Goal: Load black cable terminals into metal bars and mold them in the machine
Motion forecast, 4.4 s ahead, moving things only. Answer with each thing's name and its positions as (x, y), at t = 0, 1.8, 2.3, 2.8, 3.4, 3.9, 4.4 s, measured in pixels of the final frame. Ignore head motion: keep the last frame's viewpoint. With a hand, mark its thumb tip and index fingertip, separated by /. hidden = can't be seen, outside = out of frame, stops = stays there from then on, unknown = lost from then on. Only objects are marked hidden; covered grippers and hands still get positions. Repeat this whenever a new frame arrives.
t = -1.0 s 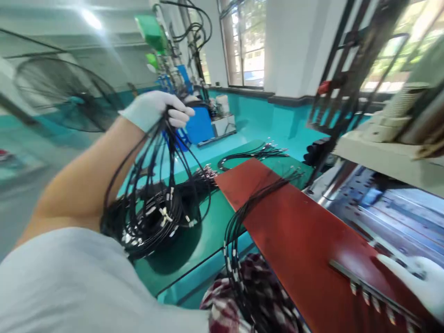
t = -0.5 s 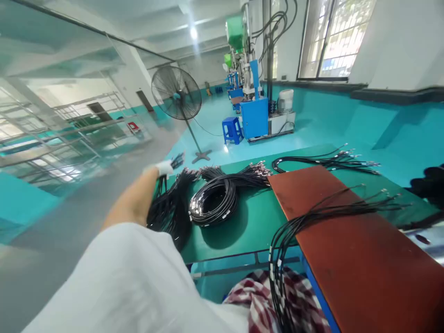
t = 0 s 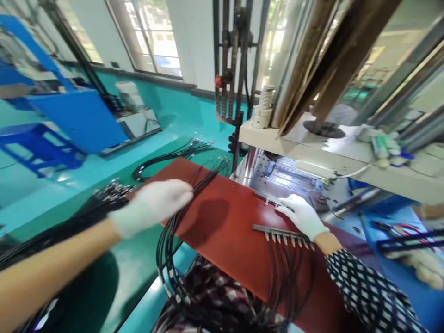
slotted metal bar: (272, 200) (283, 207) (286, 207) (285, 205) (274, 200) stops

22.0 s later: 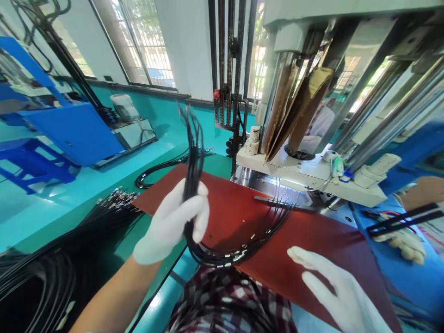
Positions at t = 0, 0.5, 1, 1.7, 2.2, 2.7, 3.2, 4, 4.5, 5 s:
slotted metal bar: (281, 203) (281, 203) (281, 203) (291, 205) (263, 208) (250, 204) (275, 216) (269, 211) (271, 213) (270, 210)
bundle of black cables with terminals and white labels: (198, 245) (287, 284) (379, 324) (332, 319) (334, 327) (322, 316) outside (301, 331) (300, 329) (296, 328)

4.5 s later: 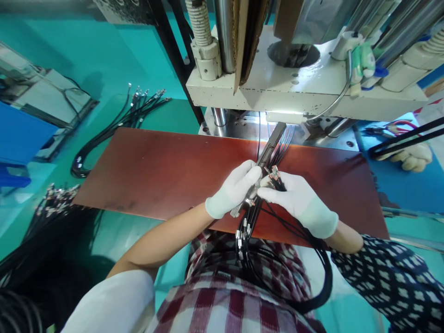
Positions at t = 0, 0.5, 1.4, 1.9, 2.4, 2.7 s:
bundle of black cables with terminals and white labels: (309, 303) (304, 299) (303, 298) (307, 300) (301, 296) (299, 295)
right hand: (257, 189)/(262, 191) (259, 191)/(269, 204) (268, 188)/(263, 178) (269, 190)/(275, 196) (255, 193)/(266, 200) (257, 194)/(262, 201)

